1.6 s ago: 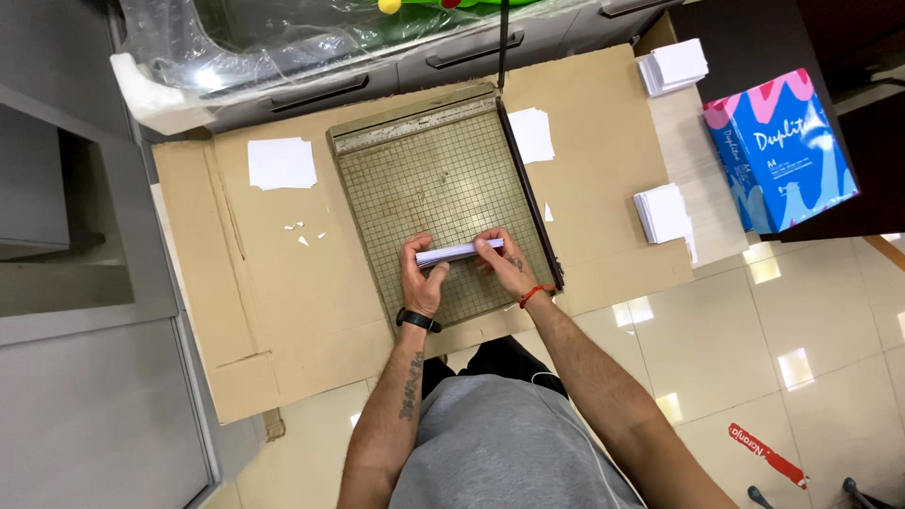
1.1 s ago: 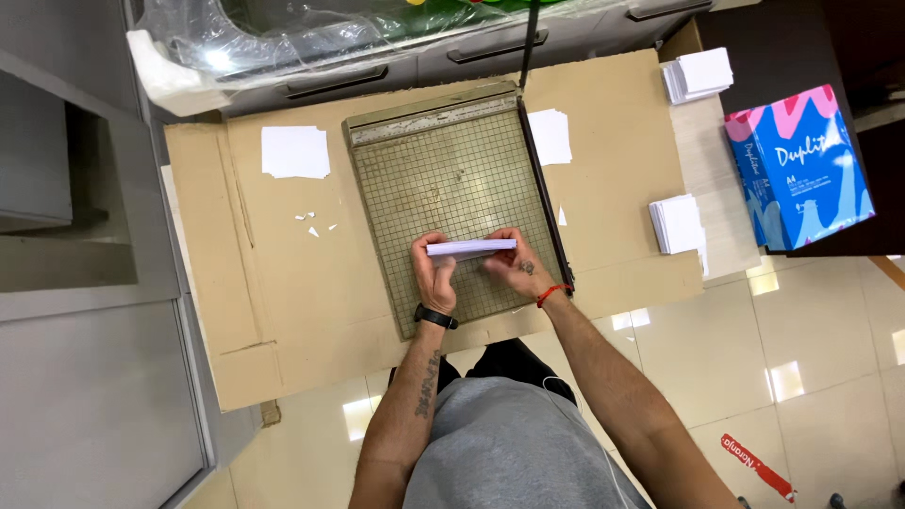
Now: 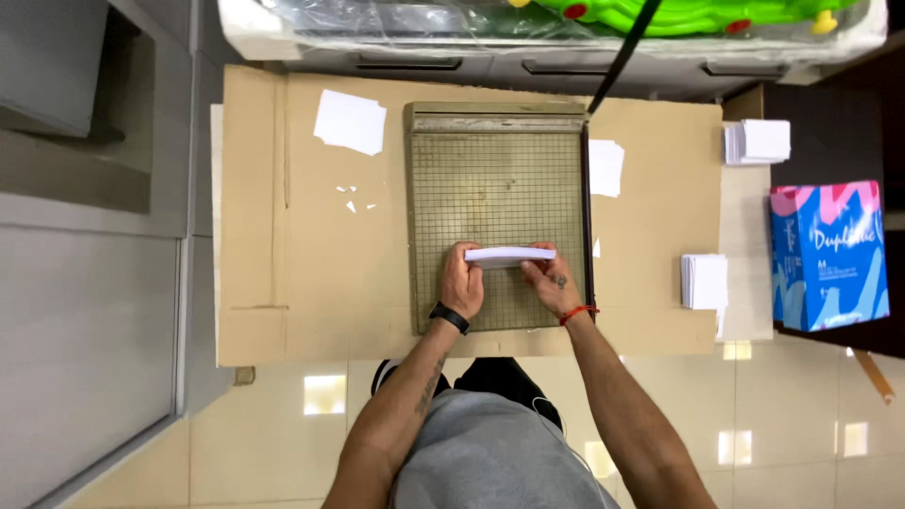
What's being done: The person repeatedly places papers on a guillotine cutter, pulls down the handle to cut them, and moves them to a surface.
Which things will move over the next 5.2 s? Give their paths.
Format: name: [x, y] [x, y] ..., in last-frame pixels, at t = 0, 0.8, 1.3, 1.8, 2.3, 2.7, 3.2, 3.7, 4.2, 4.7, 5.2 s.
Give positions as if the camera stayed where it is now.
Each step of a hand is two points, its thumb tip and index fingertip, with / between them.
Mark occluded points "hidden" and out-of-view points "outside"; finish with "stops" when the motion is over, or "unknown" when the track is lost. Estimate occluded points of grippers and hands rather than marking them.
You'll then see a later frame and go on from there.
thick stack of white paper: [509, 256] [401, 284] [323, 253] [333, 253] [342, 258] stops
left hand: [472, 260]/[478, 246] [419, 311]/[404, 228] [351, 261]/[296, 221] [370, 251]/[310, 225] [315, 291]/[275, 274] [346, 304]/[303, 282] [351, 300]/[306, 282] [335, 285]/[328, 289] [334, 289]/[328, 293] [339, 290]/[327, 296] [342, 292]/[334, 299]
right hand: [522, 258]/[524, 247] [411, 275]/[417, 267] [416, 279]/[418, 272] [425, 292]/[424, 289] [384, 305]/[385, 292] [361, 298]/[353, 266] [367, 279]/[372, 273] [373, 274]/[378, 269] [363, 281]/[366, 263] [366, 276]/[354, 256] [376, 275]/[367, 259]

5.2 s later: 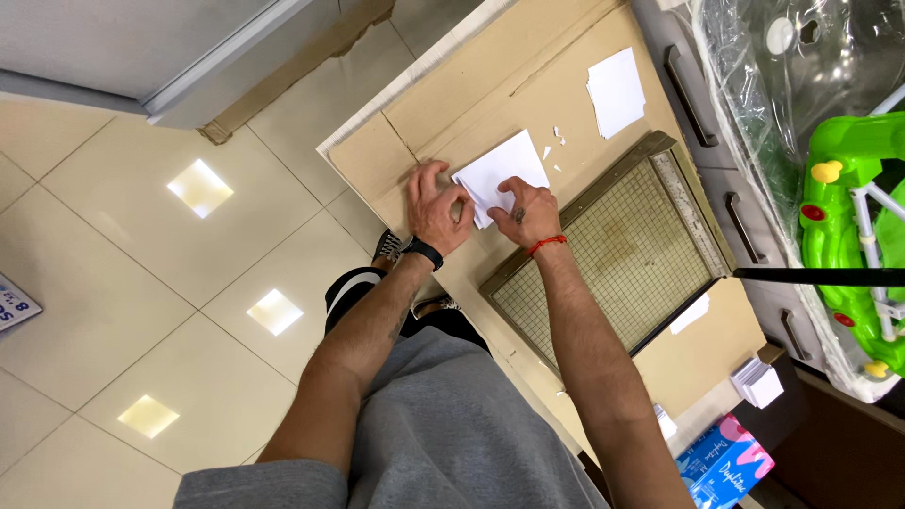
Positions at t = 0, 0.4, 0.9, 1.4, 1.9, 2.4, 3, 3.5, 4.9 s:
thin batch of white sheets: hidden hidden hidden hidden hidden [497, 176] [521, 195] [574, 315] [592, 343]
left hand: [470, 200]/[461, 199] [477, 204]/[470, 209] [486, 206]/[484, 207] [485, 206]/[485, 206] [480, 206]/[479, 206] [499, 198]/[473, 212] [490, 194]/[489, 190] [552, 293]/[568, 293] [591, 342]/[570, 317]
right hand: [496, 212]/[501, 192] [494, 215]/[502, 190] [492, 214]/[500, 187] [494, 213]/[500, 187] [500, 203]/[499, 183] [502, 189]/[496, 184] [547, 219]/[572, 193] [587, 331]/[593, 322] [606, 368]/[598, 363]

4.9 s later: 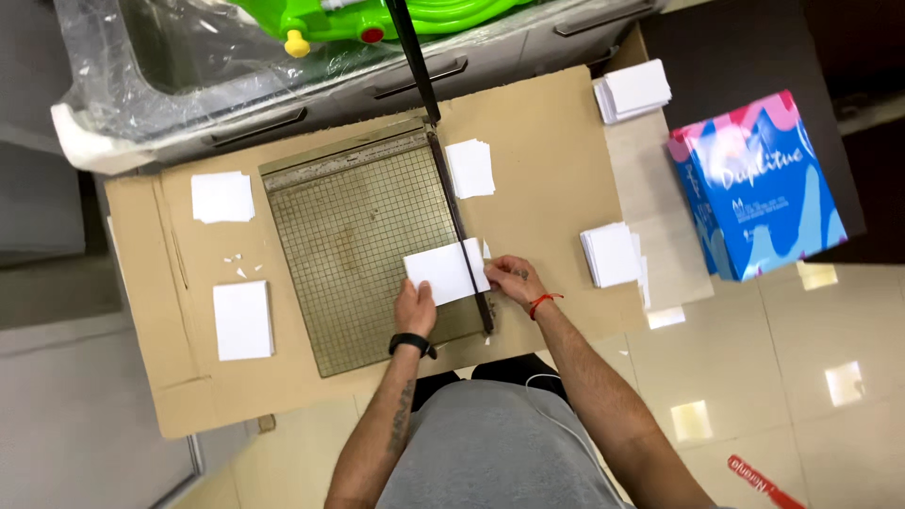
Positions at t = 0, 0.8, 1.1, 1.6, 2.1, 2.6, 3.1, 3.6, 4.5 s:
thin batch of white sheets: [447, 271] [453, 169] [453, 164] [455, 163] [453, 166] [445, 163] [446, 165] [438, 162] [447, 166]
black guillotine blade handle: [413, 57] [413, 57] [413, 57] [413, 57] [413, 57] [413, 57] [413, 57] outside [489, 249]
left hand: [425, 282]/[412, 281] [439, 186]/[421, 163] [439, 185]/[423, 160] [440, 184]/[421, 157] [440, 185]/[425, 155] [437, 185]/[429, 155] [437, 179]/[425, 146] [436, 183]/[424, 152] [439, 187]/[428, 155]
right hand: [484, 266]/[486, 267] [480, 169]/[481, 172] [480, 165]/[480, 168] [479, 162]/[481, 165] [481, 168]/[483, 170] [517, 145]/[517, 150] outside outside [497, 367]/[499, 329]

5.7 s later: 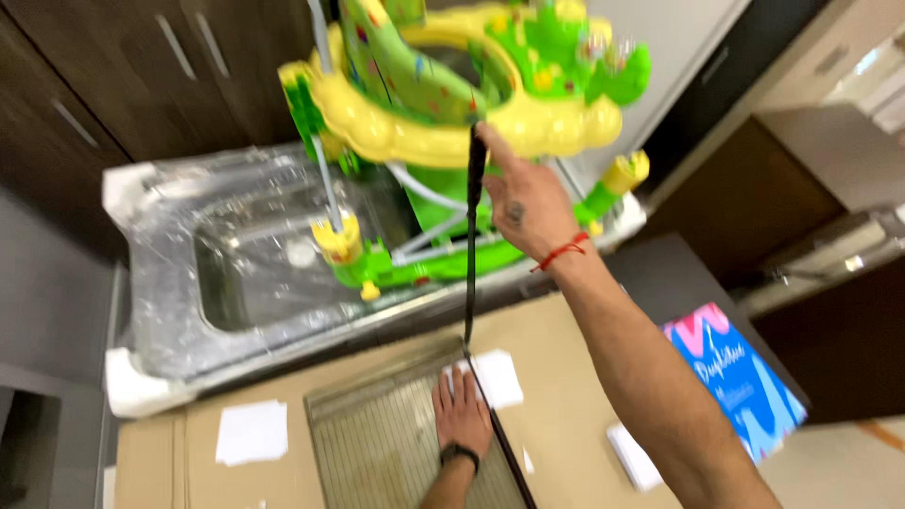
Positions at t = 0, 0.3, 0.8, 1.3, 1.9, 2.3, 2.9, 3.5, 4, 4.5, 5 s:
thin batch of white sheets: [481, 380] [481, 384] [479, 382] [498, 383] [525, 384] outside outside outside outside [497, 507] [641, 470]
small pile of cut white papers: [502, 382] [502, 382] [502, 382] [502, 382] [516, 388] outside outside outside outside [491, 503] [633, 470]
black guillotine blade handle: [472, 233] [456, 227] [450, 298] stops
left hand: [482, 396]/[468, 366] [481, 397]/[466, 369] [467, 406]/[450, 378] [479, 401]/[459, 380] [520, 405]/[505, 362] outside/[603, 484] outside outside outside [475, 507]/[470, 495] [610, 457]/[603, 434]
right hand: [495, 182]/[480, 132] [469, 168]/[448, 102] [487, 394]/[489, 391] [516, 399]/[524, 397] outside outside outside outside outside outside/[504, 501] [639, 485]/[638, 493]

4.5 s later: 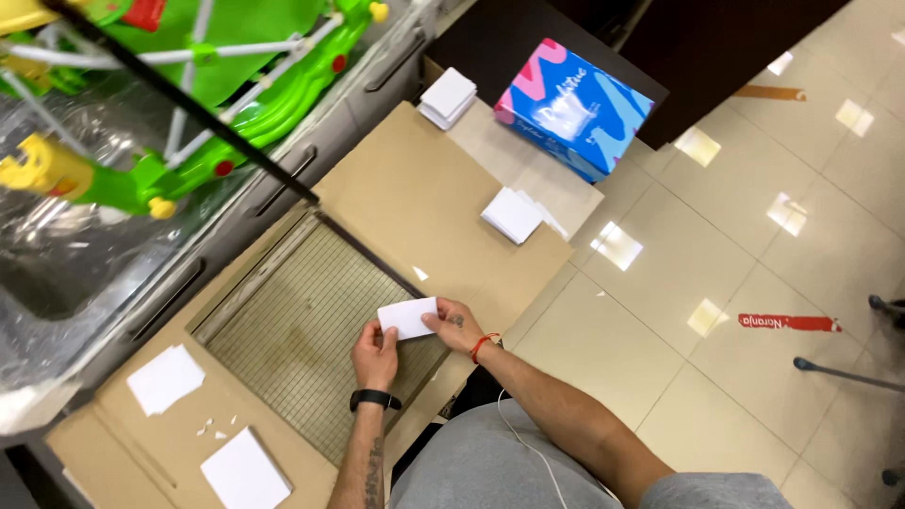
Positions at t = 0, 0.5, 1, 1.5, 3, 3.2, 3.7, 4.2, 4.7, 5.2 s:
thin batch of white sheets: [407, 318] [521, 228] [526, 214] [521, 208] hidden hidden hidden hidden hidden hidden
small pile of cut white papers: [407, 318] [519, 231] [525, 218] [514, 207] stops
left hand: [394, 328]/[389, 322] [498, 232]/[488, 217] [507, 215]/[497, 198] [503, 247]/[500, 246] outside [278, 504]/outside stops
right hand: [421, 315]/[418, 311] [526, 241]/[529, 247] [533, 231]/[540, 244] [533, 255]/[550, 265] [286, 497]/[266, 475] [284, 498]/[263, 477] [287, 490]/[263, 472] [288, 490]/[264, 474] [279, 475]/[261, 465] [287, 491]/[256, 473]

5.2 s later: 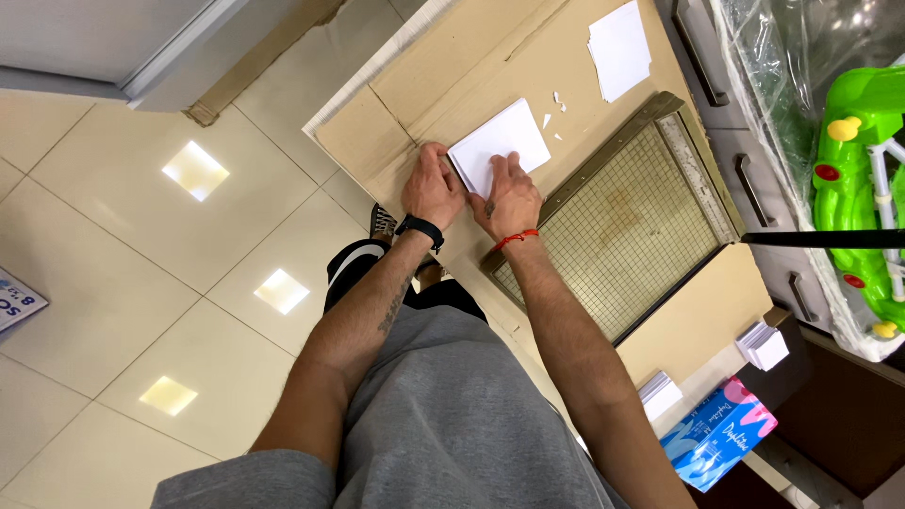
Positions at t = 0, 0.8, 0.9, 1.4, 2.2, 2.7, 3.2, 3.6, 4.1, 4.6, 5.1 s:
thin batch of white sheets: hidden hidden hidden [502, 143] [560, 212] [577, 290] [575, 289] [591, 298] [612, 316] [683, 271] [686, 278]
left hand: [451, 175]/[442, 150] [449, 175]/[443, 150] [449, 175]/[442, 149] [449, 175]/[442, 150] [502, 204]/[493, 152] [562, 268]/[573, 268] [560, 271]/[554, 270] [579, 283]/[561, 279] [623, 314]/[601, 299] [679, 275]/[692, 255] [675, 278]/[694, 259]
right hand: [468, 195]/[493, 160] [479, 186]/[497, 155] [472, 190]/[496, 154] [475, 193]/[495, 153] [579, 240]/[588, 232] [583, 306]/[594, 298] [583, 308]/[589, 303] [602, 321]/[606, 317] [612, 323]/[608, 324] [681, 283]/[677, 287] [687, 289]/[684, 290]

